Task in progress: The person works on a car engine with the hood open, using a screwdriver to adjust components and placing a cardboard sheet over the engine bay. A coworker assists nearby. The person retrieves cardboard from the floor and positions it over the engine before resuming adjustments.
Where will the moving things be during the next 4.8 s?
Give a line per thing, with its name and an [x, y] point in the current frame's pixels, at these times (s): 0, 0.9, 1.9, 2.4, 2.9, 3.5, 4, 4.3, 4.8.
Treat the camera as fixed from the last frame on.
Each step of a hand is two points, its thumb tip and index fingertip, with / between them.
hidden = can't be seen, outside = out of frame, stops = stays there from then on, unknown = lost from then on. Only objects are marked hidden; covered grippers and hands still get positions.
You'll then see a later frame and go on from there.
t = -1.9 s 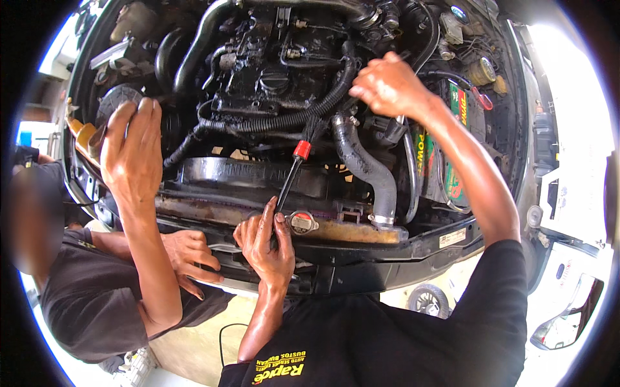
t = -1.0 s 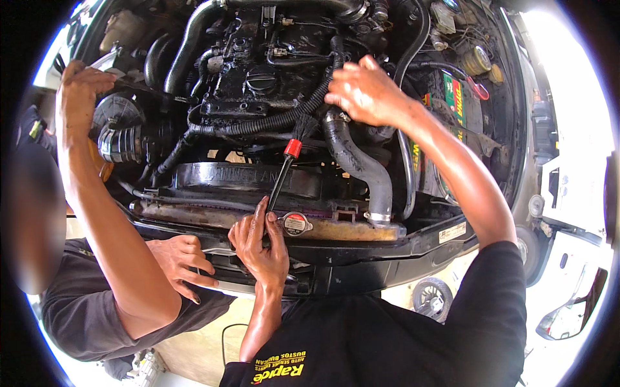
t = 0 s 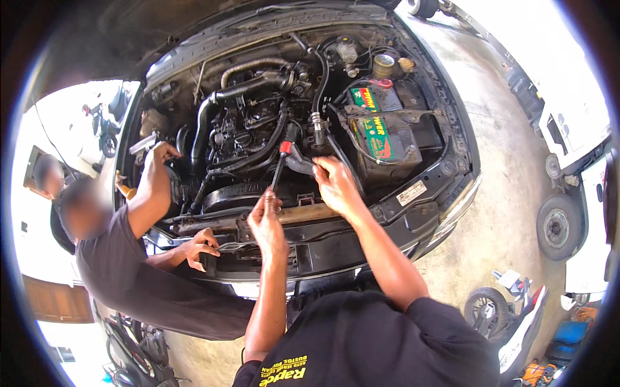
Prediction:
black detailing brush with red collar: [281, 162] [379, 118] [382, 126] stops
small black toothbrush-style brush: [310, 163] hidden [394, 136] [327, 141] [277, 117] hidden hidden hidden hidden
left hand: [270, 194]/[272, 188] [263, 154]/[258, 145] [269, 145]/[259, 130] [270, 143]/[262, 135] [267, 153]/[259, 140] [267, 158]/[255, 153] [269, 149]/[261, 147] [269, 149]/[259, 146] [265, 151]/[256, 148]
right hand: [312, 165]/[314, 163] [381, 128]/[387, 121] [403, 141]/[403, 132] [344, 151]/[338, 144] [283, 135]/[284, 134] [286, 138]/[288, 137] [290, 131]/[293, 131] [283, 132]/[285, 130] [285, 147]/[286, 147]

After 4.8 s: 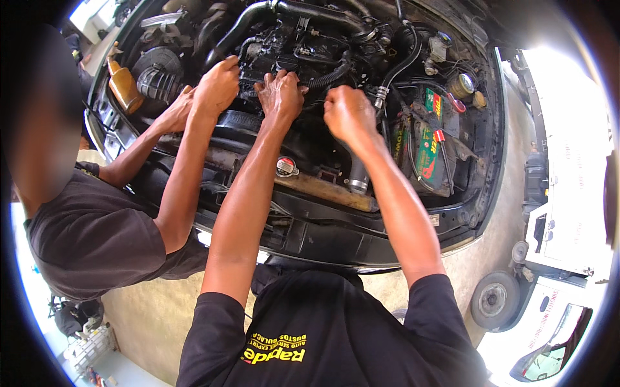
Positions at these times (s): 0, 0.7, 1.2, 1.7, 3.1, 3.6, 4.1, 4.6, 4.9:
small black toothbrush-style brush: hidden [346, 85] hidden hidden [368, 82] [411, 212] [373, 344] [373, 386] [408, 365]
left hand: [303, 91]/[293, 82] [306, 131]/[305, 123] [318, 143]/[315, 135] [316, 190]/[321, 179] [300, 211]/[310, 202] [295, 234]/[303, 225] [375, 328]/[382, 318] [381, 386]/[387, 384] [420, 360]/[422, 357]
right hand: [333, 101]/[333, 101] [351, 89]/[353, 89] [354, 98]/[354, 96] [359, 105]/[360, 107] [376, 98]/[376, 93] [416, 220]/[407, 209] [372, 351]/[367, 347] outside/[365, 384] [403, 369]/[401, 365]

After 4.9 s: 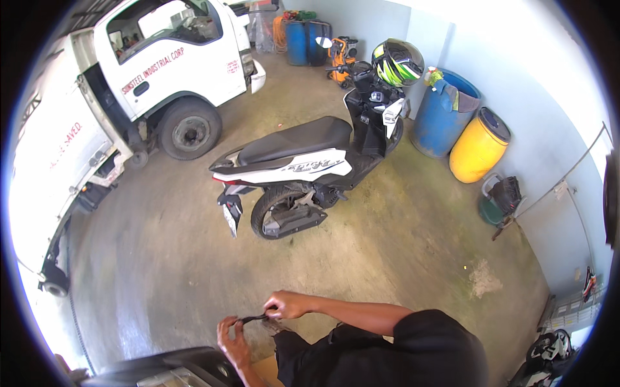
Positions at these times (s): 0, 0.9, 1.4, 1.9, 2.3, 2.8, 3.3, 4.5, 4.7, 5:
small black toothbrush-style brush: [260, 317] [167, 180] [195, 126] [241, 101] [283, 90] [300, 56] [327, 46] [304, 35] [295, 36] [277, 32]
left hand: [239, 322]/[235, 322] [133, 222]/[133, 221] [137, 172]/[138, 174] [188, 110]/[189, 112] [227, 90]/[227, 92] [253, 72]/[251, 75] [277, 53]/[275, 55] [270, 40]/[269, 42] [264, 48]/[262, 51] [255, 53]/[255, 56]
right hand: [268, 316]/[270, 315] [169, 181]/[170, 184] [195, 128]/[195, 131] [240, 102]/[240, 104] [281, 91]/[279, 93] [301, 56]/[299, 59] [327, 47]/[325, 49] [305, 34]/[304, 36] [297, 35]/[297, 37] [278, 31]/[278, 33]

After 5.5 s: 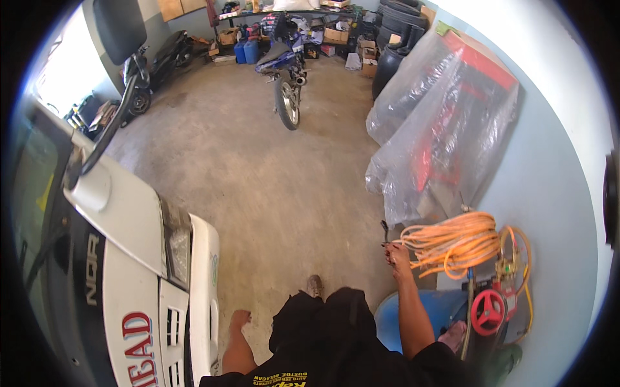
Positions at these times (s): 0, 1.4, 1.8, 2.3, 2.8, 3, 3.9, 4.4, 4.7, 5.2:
small black toothbrush-style brush: [387, 239] [265, 70] [240, 70] [179, 62] [169, 64] [165, 65] [116, 87] [112, 95] [111, 101] [109, 111]
left hand: [252, 313]/[250, 314] [218, 162]/[220, 167] [193, 148]/[194, 153] [112, 113]/[110, 116] [118, 59]/[117, 60] [109, 71]/[108, 73] [94, 134]/[96, 136] [87, 129]/[88, 131] [88, 120]/[89, 122] [96, 122]/[99, 125]
right hand: [384, 245]/[383, 247] [266, 75]/[266, 77] [241, 72]/[242, 72] [181, 64]/[182, 65] [173, 67]/[174, 68] [163, 69]/[164, 70] [114, 87]/[115, 90] [112, 93]/[112, 96] [106, 98]/[107, 101] [108, 109]/[110, 112]

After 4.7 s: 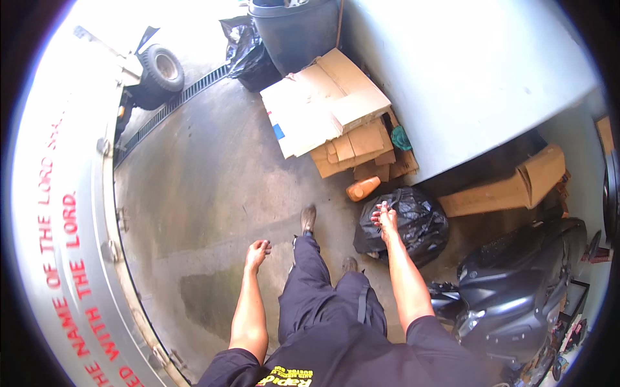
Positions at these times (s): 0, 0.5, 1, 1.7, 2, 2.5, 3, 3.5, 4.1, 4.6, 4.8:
small black toothbrush-style brush: [385, 226] [359, 172] [379, 155] [421, 244] outside outside outside outside hidden hidden hidden
torn brown cardboard sheet: [353, 146] [353, 146] [366, 138] [396, 163] [388, 310] outside outside outside hidden hidden hidden
left hand: [267, 243]/[269, 244] [297, 156]/[302, 168] [284, 127]/[292, 130] [337, 148]/[333, 160] [365, 279]/[388, 241] outside/[387, 383] outside outside unknown
right hand: [383, 202]/[375, 207] [359, 164]/[359, 170] [375, 148]/[371, 156] [421, 220]/[415, 223] [357, 385]/[347, 378] outside outside outside outside outside outside

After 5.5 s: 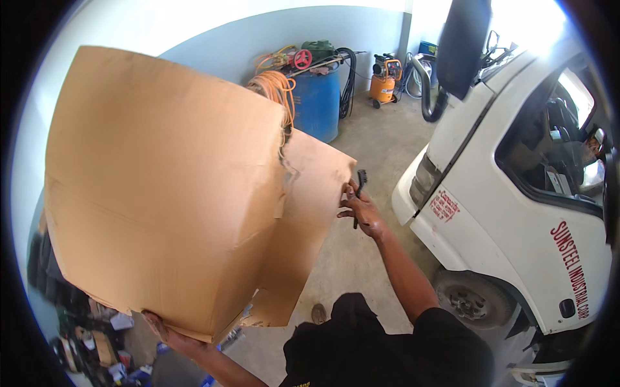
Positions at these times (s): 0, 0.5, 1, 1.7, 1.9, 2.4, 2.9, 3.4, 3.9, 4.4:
small black toothbrush-style brush: [358, 193] [377, 126] [400, 81] [427, 87] [436, 74] [445, 81] [452, 100] [471, 88] [481, 116] hidden
torn brown cardboard sheet: [203, 203] [272, 73] [322, 26] [395, 32] [399, 30] [418, 31] [448, 43] [471, 58] [486, 66] [510, 83]
left hand: [153, 321]/[145, 302] [204, 105]/[205, 105] [261, 39]/[263, 40] [360, 22]/[359, 21] [362, 19]/[360, 20] [394, 27]/[393, 26] [438, 42]/[438, 43] [463, 58]/[464, 58] [480, 66]/[481, 66] [503, 82]/[504, 83]
right hand: [348, 189]/[344, 180] [374, 116]/[376, 116] [395, 74]/[397, 75] [424, 84]/[429, 89] [433, 71]/[436, 74] [443, 78]/[444, 83] [454, 98]/[453, 102] [470, 86]/[470, 89] [481, 114]/[479, 118] [491, 127]/[489, 130]

